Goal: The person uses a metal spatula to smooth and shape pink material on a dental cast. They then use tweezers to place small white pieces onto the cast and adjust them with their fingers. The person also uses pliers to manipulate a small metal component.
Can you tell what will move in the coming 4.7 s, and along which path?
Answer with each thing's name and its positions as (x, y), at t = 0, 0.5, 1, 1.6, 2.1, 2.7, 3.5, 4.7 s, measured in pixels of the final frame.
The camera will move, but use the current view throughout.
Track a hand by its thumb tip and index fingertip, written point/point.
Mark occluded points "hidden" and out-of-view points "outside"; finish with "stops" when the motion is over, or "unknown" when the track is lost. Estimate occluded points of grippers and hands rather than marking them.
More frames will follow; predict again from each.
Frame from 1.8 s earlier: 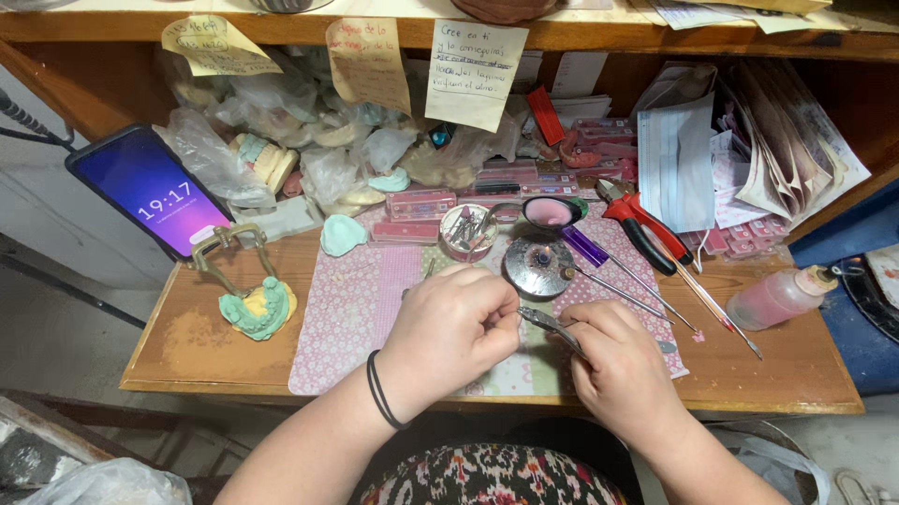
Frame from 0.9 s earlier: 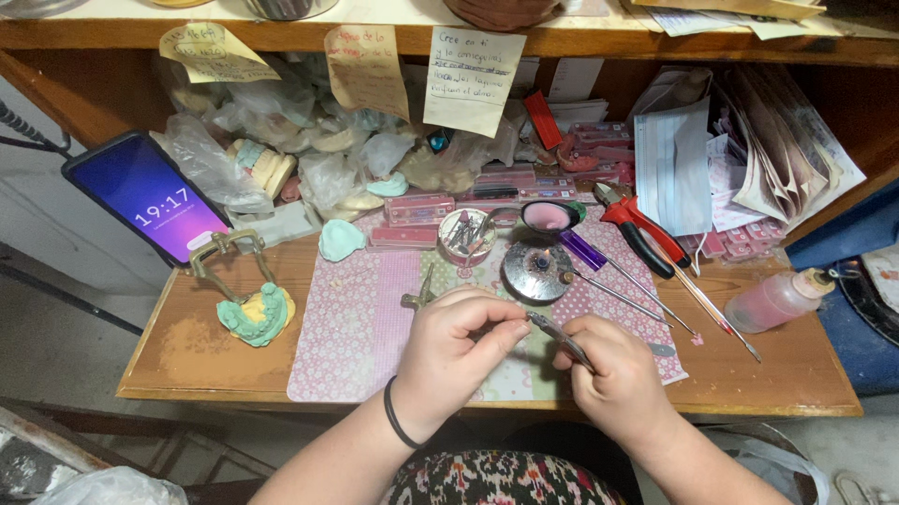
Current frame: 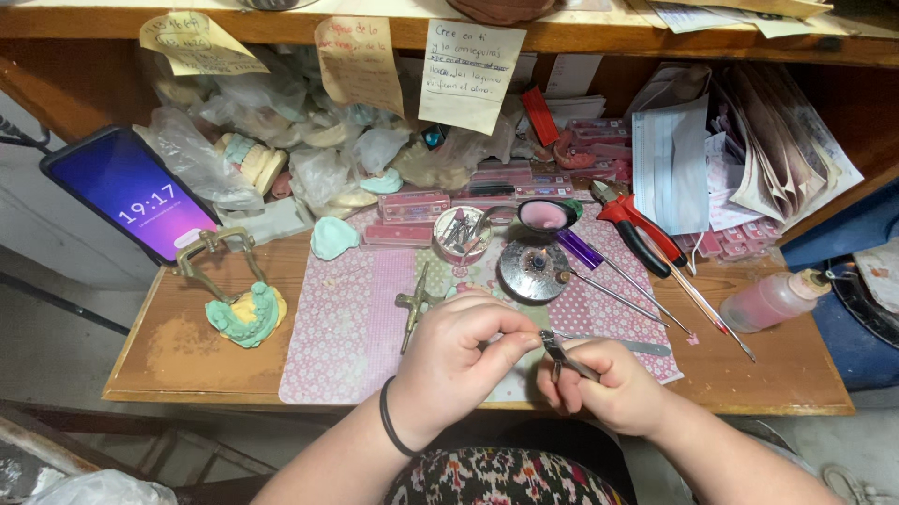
small silver pliers: (565, 359) (554, 365) (561, 385) (557, 395) (556, 410) (551, 378) (573, 350) (577, 348)
small bent metal wire: (541, 335) (538, 342) (549, 367) (544, 376) (544, 391) (537, 365) (568, 360) (567, 353)
left hand: (536, 336)/(529, 336) (528, 332)/(534, 335) (542, 359)/(545, 361) (540, 373)/(561, 369) (542, 389)/(554, 383) (531, 361)/(532, 355) (563, 366)/(561, 359) (562, 348)/(560, 348)
right hand: (551, 380)/(579, 408) (539, 380)/(562, 411) (541, 419)/(590, 429) (543, 424)/(592, 435) (546, 431)/(596, 432) (541, 403)/(573, 427) (551, 357)/(543, 315) (564, 342)/(557, 346)

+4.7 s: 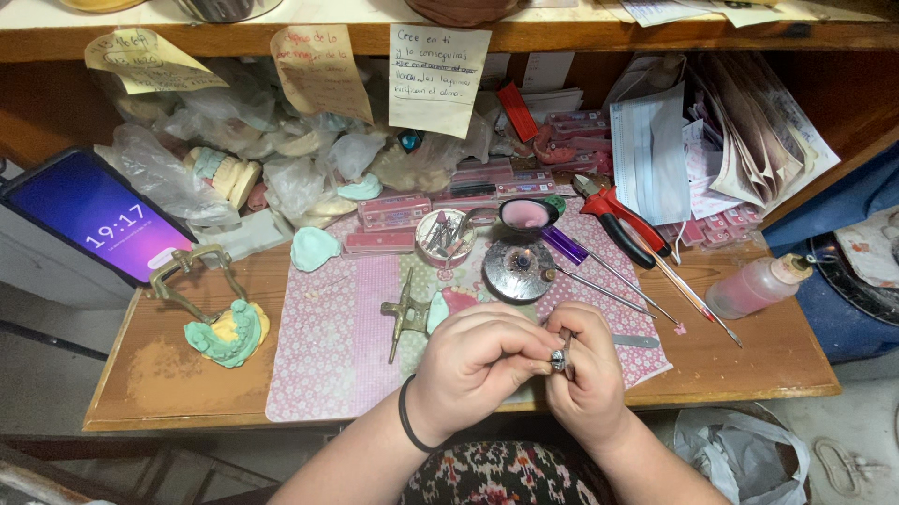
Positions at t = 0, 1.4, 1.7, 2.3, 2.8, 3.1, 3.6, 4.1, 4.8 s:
small silver pliers: (563, 353) (637, 276) (616, 262) (624, 281) stops
small bent metal wire: (553, 359) (512, 305) (505, 303) (485, 303) (464, 298) (467, 299) (482, 315) (441, 315) (474, 331)
left hand: (547, 357)/(545, 357) (500, 307)/(499, 304) (498, 305)/(498, 301) (483, 304)/(488, 304) (466, 310)/(473, 304) (455, 300)/(461, 301) (470, 313)/(475, 314) (428, 326)/(439, 321) (461, 336)/(466, 331)
right hand: (550, 346)/(544, 350) (641, 295)/(659, 300) (621, 288)/(642, 277) (488, 319)/(492, 308) (473, 299)/(468, 303) (481, 300)/(467, 301) (487, 315)/(489, 321) (492, 341)/(492, 345) (483, 336)/(488, 341)

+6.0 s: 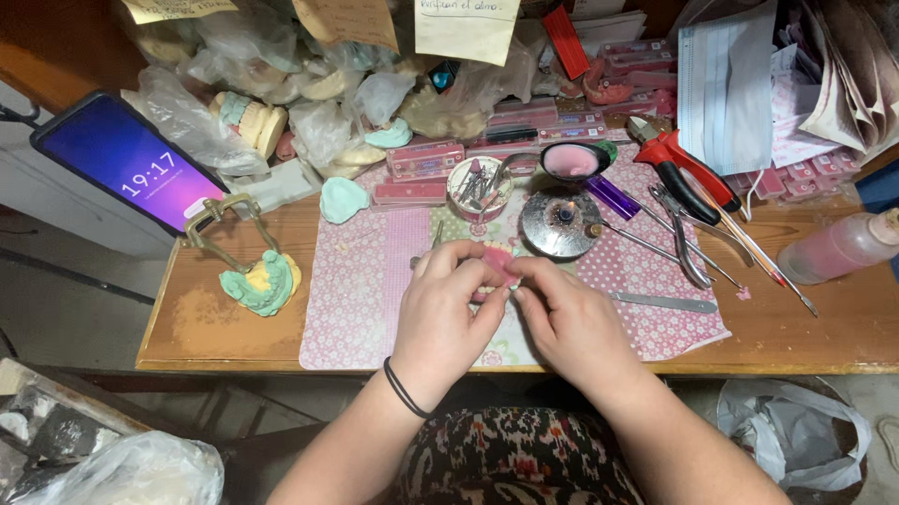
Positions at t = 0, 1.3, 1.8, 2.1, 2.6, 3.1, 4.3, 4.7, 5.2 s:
small bent metal wire: (510, 285) (509, 286) (506, 288) (505, 290) (505, 290) (506, 291) (386, 267) hidden hidden
left hand: (502, 294)/(494, 288) (499, 292)/(495, 286) (499, 299)/(495, 286) (496, 302)/(496, 287) (494, 302)/(495, 287) (500, 297)/(497, 287) (379, 266)/(375, 277) (380, 263)/(365, 268) (476, 319)/(460, 269)
right hand: (518, 291)/(505, 269) (513, 294)/(505, 276) (515, 295)/(505, 277) (516, 295)/(506, 277) (515, 295)/(505, 277) (513, 295)/(502, 278) (595, 277)/(603, 244) (630, 259)/(630, 251) (654, 263)/(653, 262)

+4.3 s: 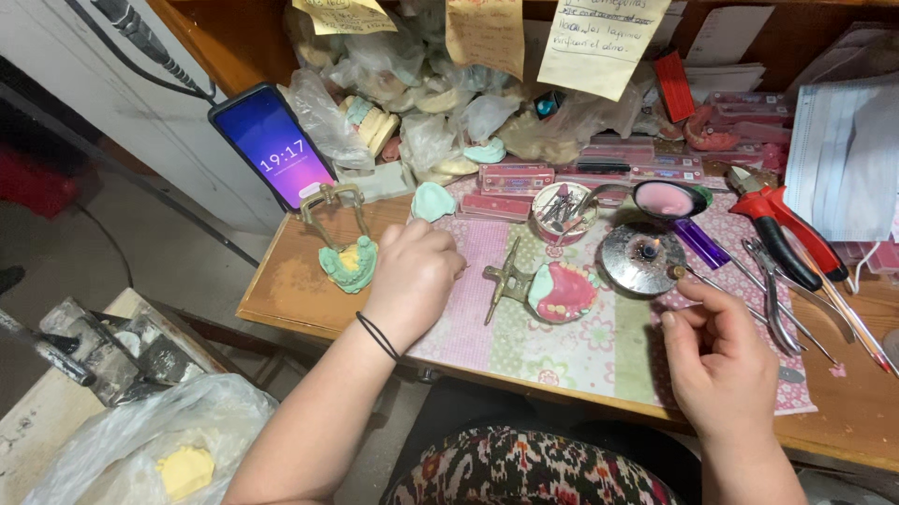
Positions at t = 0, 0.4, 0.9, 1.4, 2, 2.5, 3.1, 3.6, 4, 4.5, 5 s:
metal wax spatula: (730, 297) (730, 297) (730, 297) (756, 273) (817, 292) (749, 259) (721, 270) (720, 290) (758, 278) (825, 240) (778, 206)
small bent metal wire: (462, 271) hidden hidden hidden hidden hidden hidden (438, 239) hidden hidden hidden
left hand: (458, 268)/(453, 277) (462, 264)/(448, 267) (545, 334)/(537, 283) (542, 316)/(547, 289) (555, 326)/(554, 297) (557, 328)/(554, 301) (503, 306)/(491, 288) (308, 125)/(179, 78) (303, 123)/(189, 70) (557, 341)/(537, 303) (558, 339)/(555, 306)
right hand: (673, 318)/(686, 286) (714, 306)/(715, 298) (740, 317)/(738, 315) (774, 310)/(762, 309) (767, 293)/(769, 274) (752, 270)/(711, 255) (740, 269)/(707, 264) (744, 270)/(709, 269) (745, 274)/(708, 272) (790, 259)/(769, 258) (766, 232)/(740, 229)

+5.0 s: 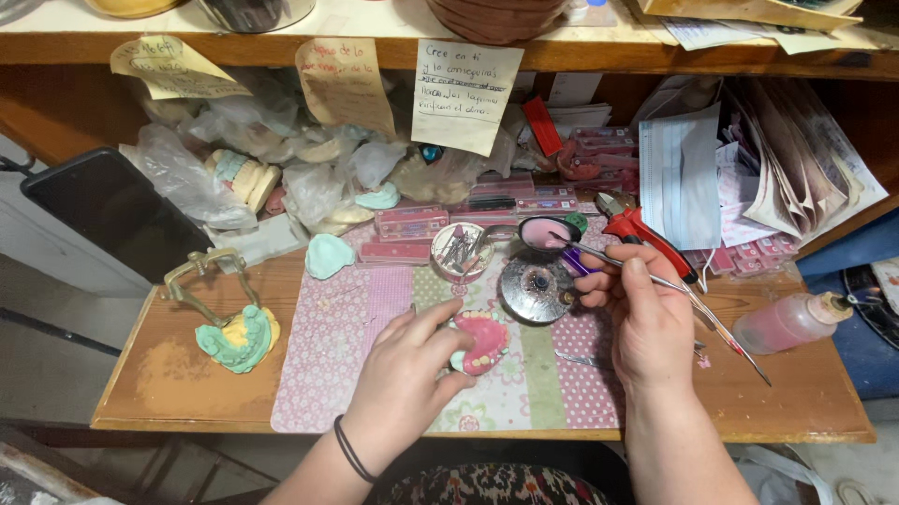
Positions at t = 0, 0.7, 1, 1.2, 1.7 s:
dental cast with pink wax on a brass mount: (479, 342) (478, 335) (484, 312) stops
metal wax spatula: (627, 267) (620, 261) (612, 285) (613, 286) (596, 332)
left hand: (473, 381)/(465, 350) (477, 372)/(471, 351) (486, 356)/(477, 331) (491, 354)/(481, 333) (493, 357)/(479, 331)
right hand: (631, 257)/(611, 254) (639, 252)/(608, 248) (637, 275)/(611, 279) (638, 275)/(612, 280) (618, 324)/(594, 326)

